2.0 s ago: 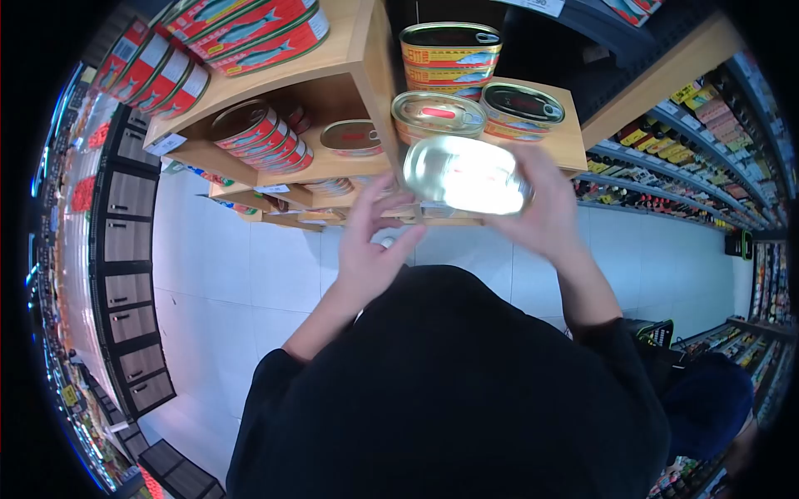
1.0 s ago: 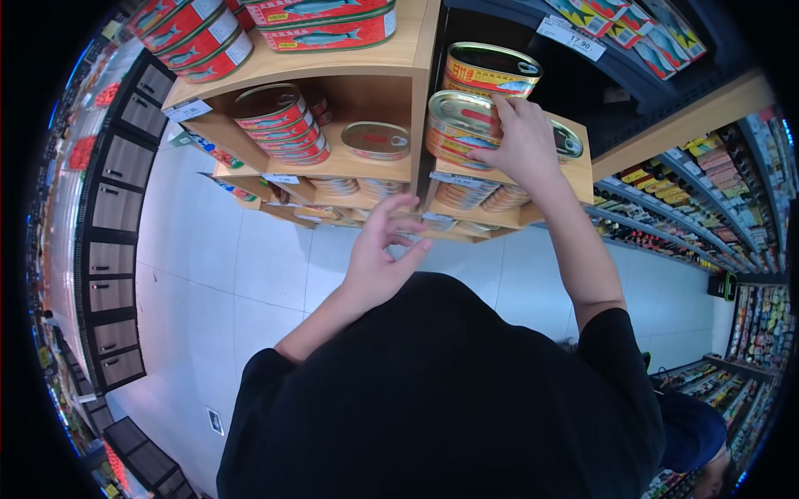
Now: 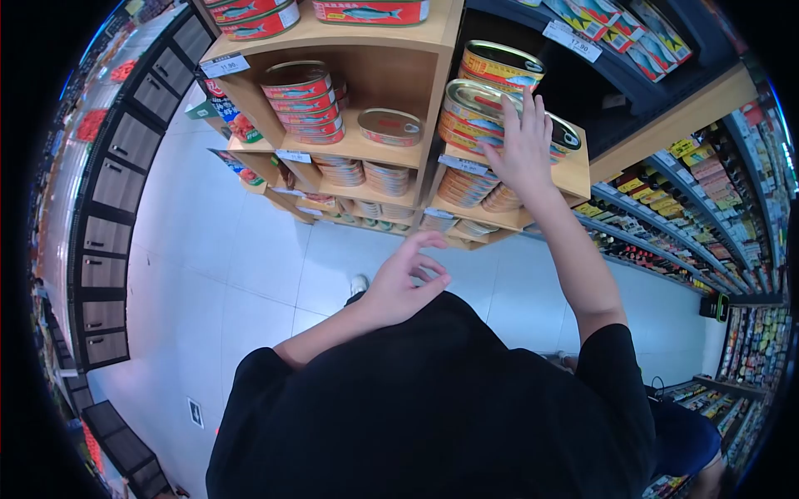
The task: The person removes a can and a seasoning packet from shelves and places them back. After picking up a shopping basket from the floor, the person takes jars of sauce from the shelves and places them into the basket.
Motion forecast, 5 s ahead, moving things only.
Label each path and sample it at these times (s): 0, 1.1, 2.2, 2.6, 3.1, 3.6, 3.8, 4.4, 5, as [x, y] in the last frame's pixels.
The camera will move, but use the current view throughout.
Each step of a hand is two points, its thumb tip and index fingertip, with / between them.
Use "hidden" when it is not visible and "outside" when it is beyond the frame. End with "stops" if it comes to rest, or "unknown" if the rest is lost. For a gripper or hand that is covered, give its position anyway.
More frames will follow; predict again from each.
oval gold-lidded fish can with yellow and red label: [388, 173] [388, 173] [380, 173] [309, 215] [205, 244] [202, 253] [218, 261] [199, 269] [191, 259]
left hand: [443, 280]/[440, 237] [263, 255]/[263, 221] [268, 224]/[270, 197] [224, 232]/[221, 193] [176, 267]/[168, 209] [168, 276]/[167, 219] [159, 290]/[160, 229] [167, 287]/[163, 237] [165, 279]/[157, 231]
right hand: [489, 140]/[508, 99] [350, 200]/[355, 186] [372, 175]/[395, 157] [288, 233]/[312, 201] [182, 268]/[203, 200] [176, 277]/[193, 221] [192, 227]/[195, 222] [191, 224]/[163, 252] [173, 275]/[173, 225]

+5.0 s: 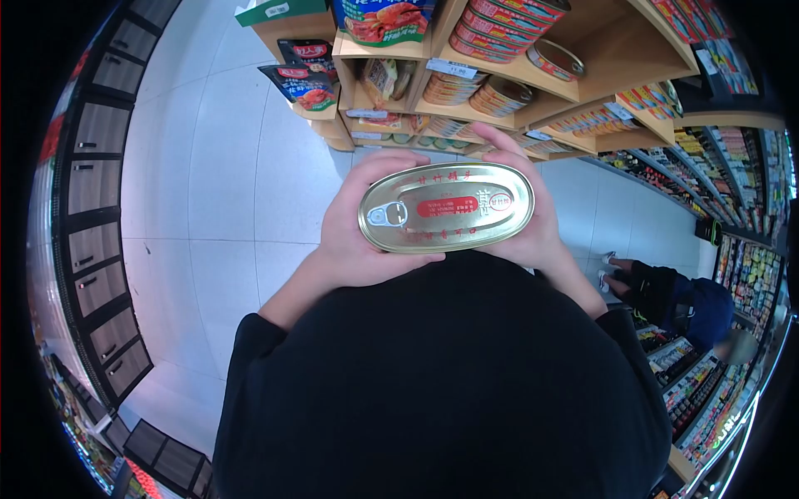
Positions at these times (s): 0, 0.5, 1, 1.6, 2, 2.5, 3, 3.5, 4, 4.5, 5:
oval gold-lidded fish can with yellow and red label: [446, 207] [452, 197] [409, 204] [400, 209] [440, 192] [446, 183] [450, 196] [451, 225] [457, 190] [522, 118] [505, 97]
left hand: [439, 254]/[418, 163] [439, 243]/[409, 153] [446, 247]/[437, 161] [441, 255]/[437, 170] [425, 235]/[405, 145] [425, 239]/[390, 131] [431, 240]/[413, 149] [407, 236]/[415, 228] [457, 229]/[453, 154] [497, 147]/[482, 101] [500, 132]/[482, 101]
right hand: [465, 241]/[483, 153] [467, 242]/[487, 150] [424, 243]/[431, 148] [431, 254]/[455, 140] [455, 241]/[496, 129] [461, 228]/[477, 144] [464, 227]/[485, 153] [493, 235]/[526, 164] [468, 220]/[477, 156] [530, 135]/[536, 108] [511, 95]/[514, 80]

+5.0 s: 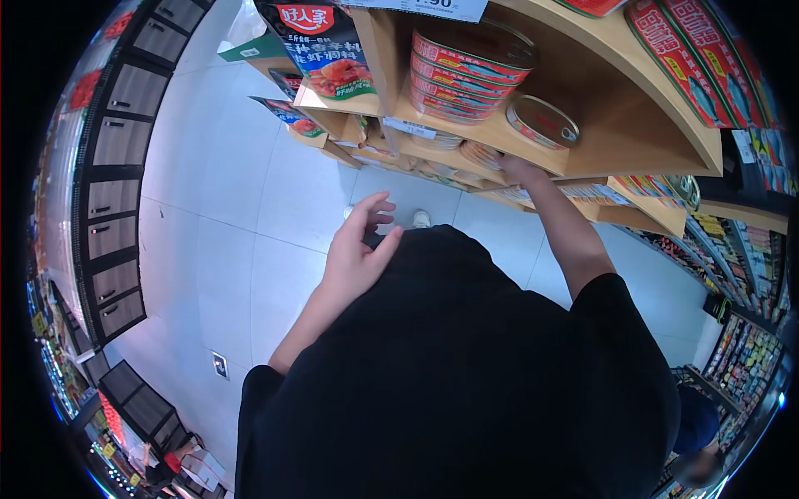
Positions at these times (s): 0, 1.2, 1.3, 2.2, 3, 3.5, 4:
oval gold-lidded fish can with yellow and red label: [441, 138] [441, 138] [441, 138] [439, 138] [423, 213] [418, 227] [394, 219]
left hand: [400, 232]/[388, 195] [399, 215]/[395, 187] [398, 216]/[393, 188] [383, 218]/[377, 190] [416, 260]/[384, 181] [413, 276]/[381, 197] [424, 273]/[396, 167]
right hand: [495, 153]/[503, 135] [452, 152]/[461, 136] [449, 143]/[455, 127] [450, 140]/[457, 119] [440, 265]/[460, 152] [437, 276]/[434, 191] [417, 275]/[427, 176]

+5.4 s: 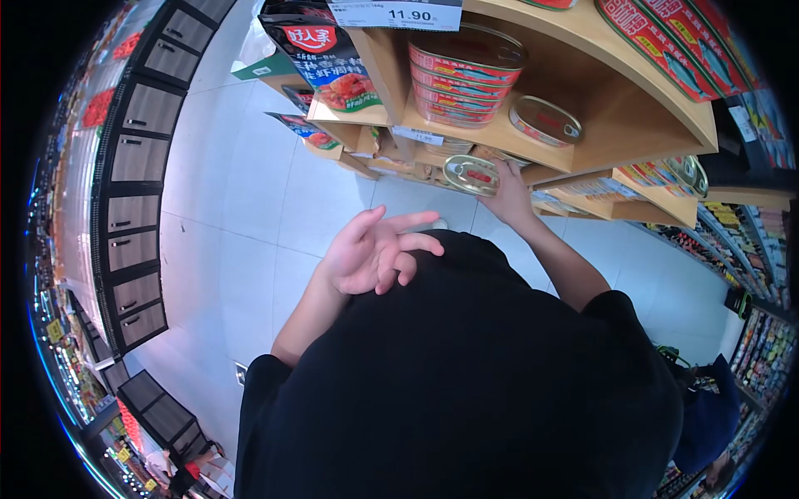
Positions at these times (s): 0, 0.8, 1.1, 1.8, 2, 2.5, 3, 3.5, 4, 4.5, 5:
oval gold-lidded fish can with yellow and red label: [472, 175] hidden hidden [447, 148] [449, 143] [449, 143] [449, 143] hidden hidden hidden hidden
left hand: [382, 202]/[437, 220] [348, 208]/[402, 207] [348, 209]/[400, 208] [362, 201]/[414, 206] [356, 206]/[407, 210] [315, 234]/[360, 227] [273, 259]/[278, 254] [282, 329]/[286, 331] [265, 230]/[268, 226] [258, 258]/[257, 256] [251, 194]/[253, 189]

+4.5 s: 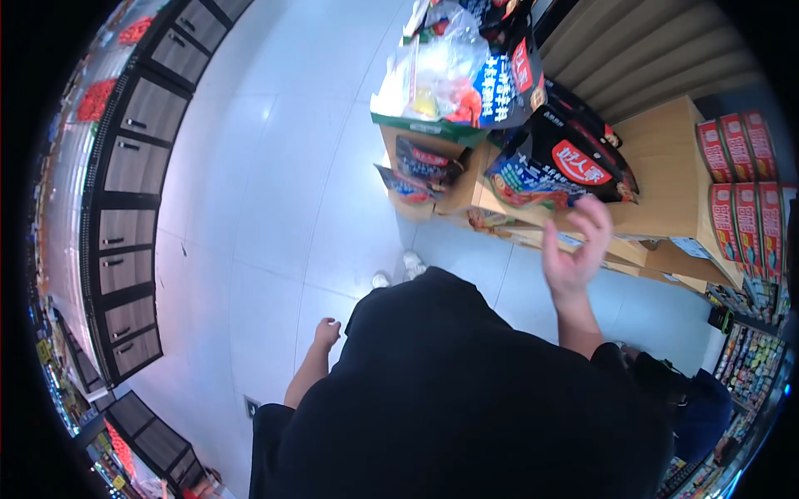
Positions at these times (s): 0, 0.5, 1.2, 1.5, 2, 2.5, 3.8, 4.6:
black and blue crayfish seasoning packet: [559, 167] [545, 178] [374, 288] [388, 247] [475, 243] [485, 269] [570, 289] [428, 256]
left hand: [339, 324]/[332, 319] [335, 254]/[331, 246] [319, 332]/[350, 289] [284, 336]/[312, 307] [307, 361]/[345, 339] [313, 369]/[361, 354] [370, 452]/[353, 366] [327, 350]/[378, 332]
right hand: [551, 218]/[575, 206] [581, 189]/[601, 190] [346, 343]/[369, 351] [369, 389]/[482, 345] [444, 413]/[438, 373] [465, 461]/[457, 403] [427, 442]/[471, 408] [419, 419]/[444, 354]

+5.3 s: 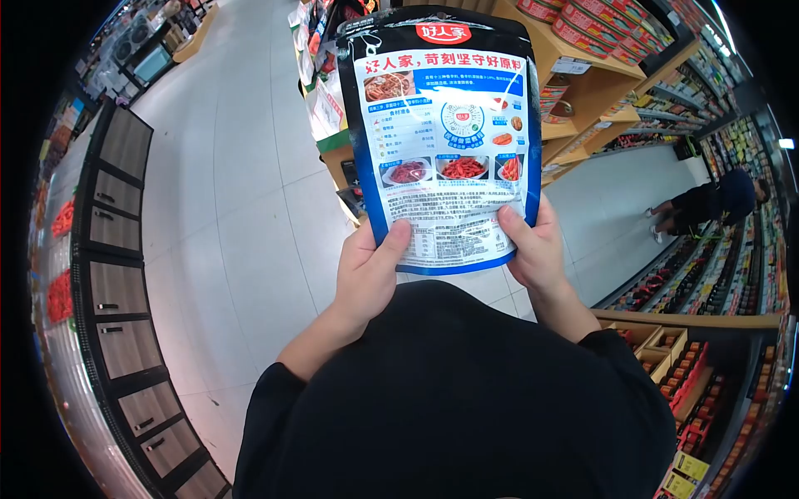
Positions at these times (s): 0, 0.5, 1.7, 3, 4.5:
black and blue crayfish seasoning packet: [446, 143] [436, 164] [445, 249] [446, 273] [427, 263]
left hand: [400, 224]/[417, 206] [384, 219]/[410, 206] [380, 232]/[422, 230] [386, 230]/[426, 239] [366, 229]/[406, 232]
right hand: [504, 210]/[497, 180] [516, 190]/[488, 179] [515, 240]/[468, 238] [515, 270]/[465, 240] [520, 246]/[460, 226]

